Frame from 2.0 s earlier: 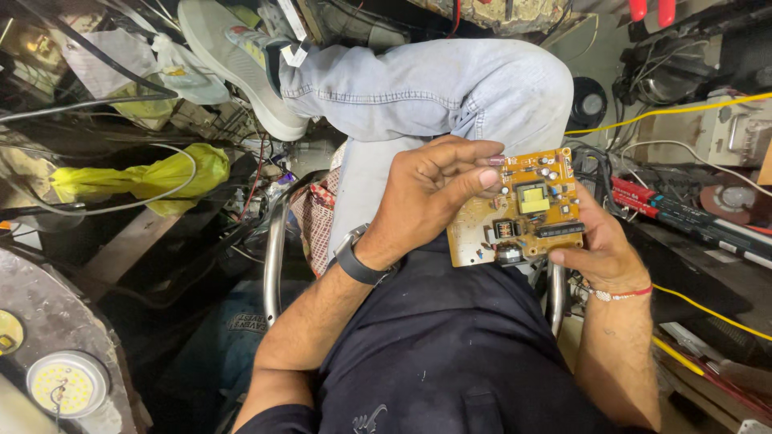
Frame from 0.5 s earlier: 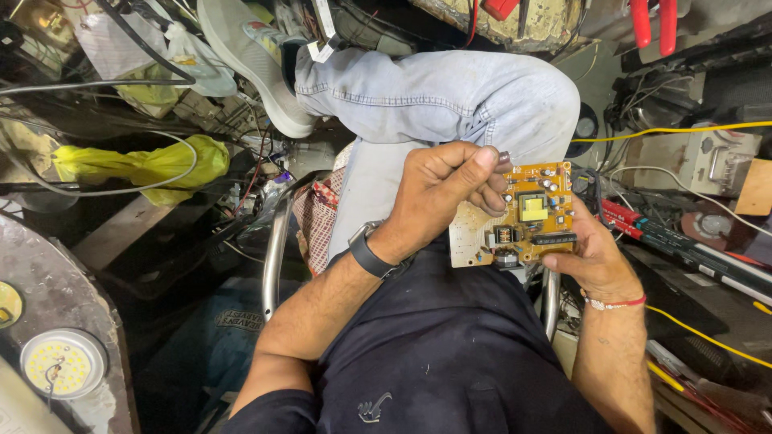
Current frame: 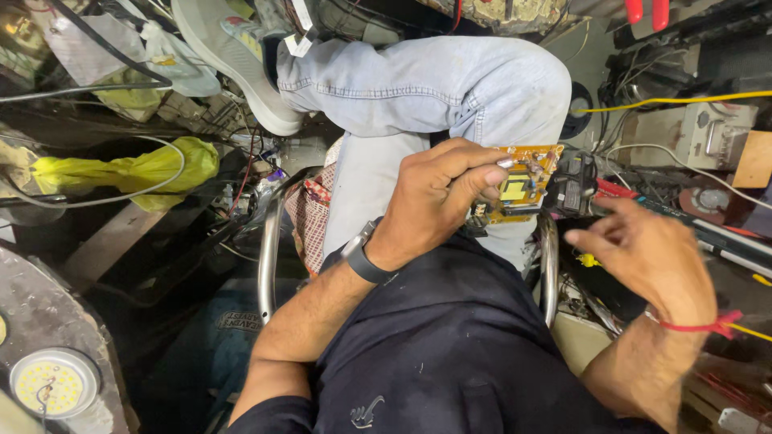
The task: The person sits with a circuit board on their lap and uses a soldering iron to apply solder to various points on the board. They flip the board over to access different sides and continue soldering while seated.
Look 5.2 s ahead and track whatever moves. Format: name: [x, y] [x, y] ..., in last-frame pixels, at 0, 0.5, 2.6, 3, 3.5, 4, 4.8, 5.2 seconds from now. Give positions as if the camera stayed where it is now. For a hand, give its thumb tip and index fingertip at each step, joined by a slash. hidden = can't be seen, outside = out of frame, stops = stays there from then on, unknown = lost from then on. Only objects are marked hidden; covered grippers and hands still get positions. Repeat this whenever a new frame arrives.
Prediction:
orange and green circuit board: [516, 184] [497, 176] [469, 208] stops
small purple capacitor: [504, 163] [528, 175] [529, 170] [474, 139] [478, 147] [484, 145] [502, 156] [499, 151]
left hand: [497, 174]/[505, 159] [504, 184]/[526, 154] unknown
right hand: [577, 234]/[592, 199] [544, 186]/[536, 166] [540, 171]/[539, 156] [488, 154]/[496, 132] [486, 155]/[497, 140] [493, 151]/[507, 138] [515, 153]/[516, 150] [518, 156]/[510, 147]

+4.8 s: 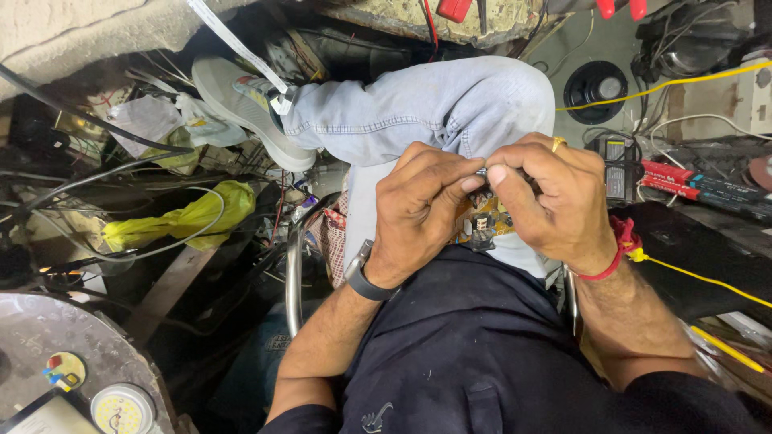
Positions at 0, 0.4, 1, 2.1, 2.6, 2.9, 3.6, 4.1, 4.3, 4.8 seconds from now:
orange and green circuit board: [485, 219] [485, 219] [485, 219] [485, 219] [485, 219] [508, 209] [486, 216] [489, 225] stops
small purple capacitor: [481, 172] [479, 168] [485, 152] hidden hidden hidden [581, 194] [564, 189] [561, 186] [550, 184]
left hand: [478, 178]/[479, 161] [474, 175]/[476, 155] [474, 161]/[483, 143] [417, 177]/[417, 163] [441, 177]/[442, 156] [472, 200]/[452, 156] [451, 197]/[457, 195] [460, 209]/[462, 202] [461, 210]/[464, 204] [465, 212]/[467, 204]
right hand: [495, 168]/[497, 164] [498, 170]/[490, 162] [486, 164]/[493, 140] outside unknown

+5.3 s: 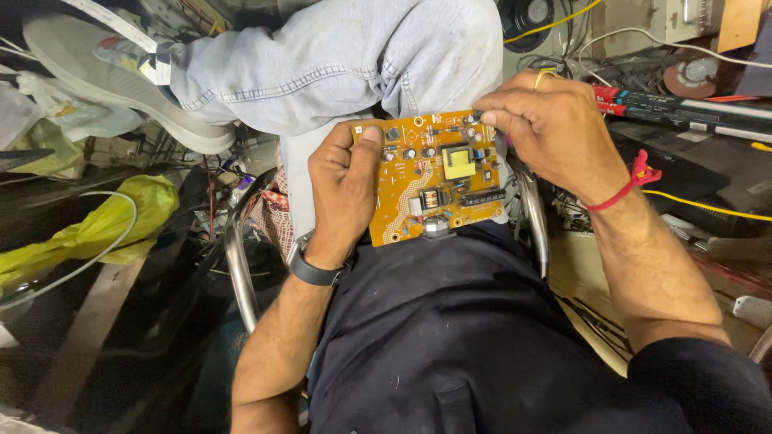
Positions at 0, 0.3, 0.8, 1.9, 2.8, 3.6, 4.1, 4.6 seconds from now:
orange and green circuit board: [434, 176] [429, 173] [427, 170] [432, 153] [327, 160] [293, 147] [420, 193] [430, 167]
small purple capacitor: [476, 116] [471, 117] [467, 119] [503, 134] hidden hidden hidden hidden
left hand: [372, 130]/[386, 131] [368, 124]/[382, 129] [367, 122]/[382, 125] [399, 140]/[348, 94] [350, 208]/[289, 171] [271, 178]/[163, 150] [351, 186]/[306, 120] [378, 165]/[338, 117]
right hand: [489, 115]/[480, 104] [484, 115]/[477, 106] [482, 121]/[472, 108] [487, 184]/[486, 166] [362, 262]/[341, 183] [336, 242]/[306, 165] unknown

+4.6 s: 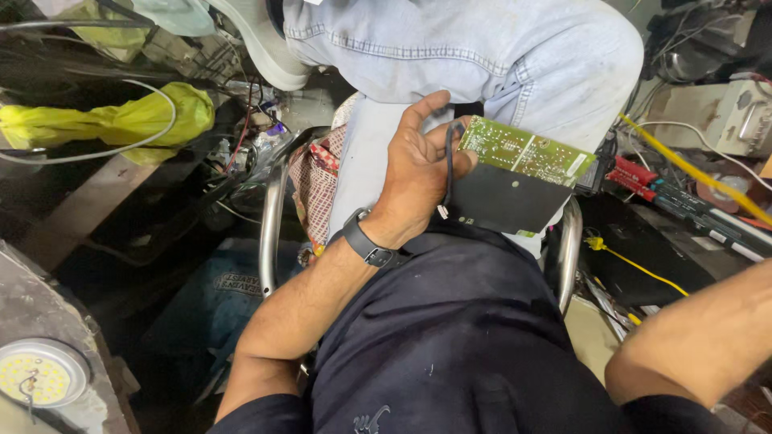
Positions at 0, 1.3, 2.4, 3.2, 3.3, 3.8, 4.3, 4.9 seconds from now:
yellow soldering iron: hidden hidden [596, 229] [595, 230] [594, 231] [586, 234] [569, 236] [587, 235]
left hand: [471, 158]/[444, 95] [482, 159]/[461, 101] [481, 158]/[464, 105] [481, 159]/[463, 108] [482, 158]/[463, 108] stops

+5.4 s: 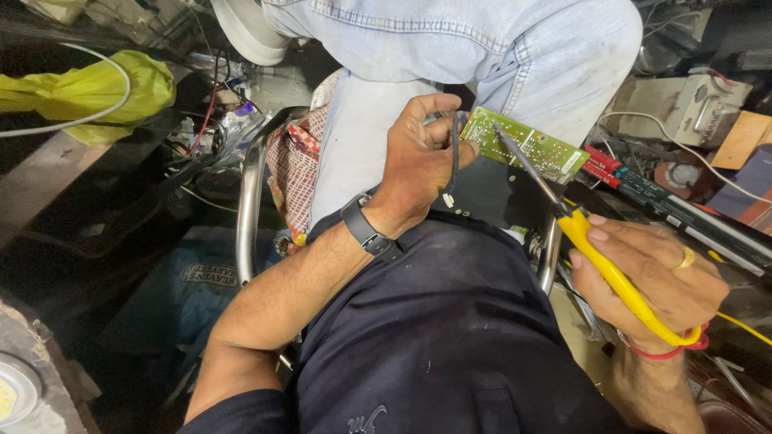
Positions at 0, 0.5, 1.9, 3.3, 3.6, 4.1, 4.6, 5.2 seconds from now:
orange and green circuit board: [515, 170] [514, 172] [520, 180] [542, 178] [532, 174] stops
yellow soldering iron: [575, 227] [579, 228] [661, 221] [666, 242] [610, 236] [594, 224] [584, 230] [616, 216]
left hand: [476, 146]/[461, 101] [481, 126]/[487, 118] [488, 142]/[494, 117] [492, 149]/[469, 74] [481, 149]/[461, 80] [480, 153]/[461, 84] [484, 152]/[466, 85] [485, 130]/[486, 79]
right hand: [575, 244]/[598, 227] [579, 246]/[605, 225] [701, 247]/[678, 229] [678, 268]/[681, 243] [600, 248]/[627, 234] [584, 233]/[608, 219] [572, 241]/[598, 222] [622, 227]/[624, 216]

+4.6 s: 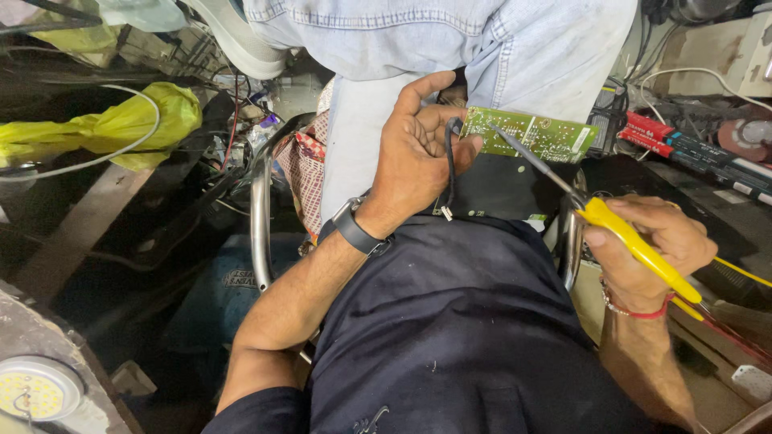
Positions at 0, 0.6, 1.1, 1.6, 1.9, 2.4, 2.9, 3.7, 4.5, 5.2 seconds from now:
yellow soldering iron: [598, 213] [634, 194] [689, 182] [665, 192] [626, 191] [606, 185] [618, 178] [629, 171] stops
small green solder wire box: hidden hidden hidden hidden [410, 149] [425, 129] [427, 128] [431, 129] [439, 124] [447, 125]
left hand: [479, 141]/[451, 74] [477, 119]/[474, 65] outside unknown
right hand: [585, 226]/[615, 203] [641, 207]/[644, 193] [731, 213]/[693, 209] [695, 205]/[680, 192] [652, 206]/[645, 191] [619, 199]/[628, 183] [617, 188]/[635, 173] [639, 183]/[650, 166] stops

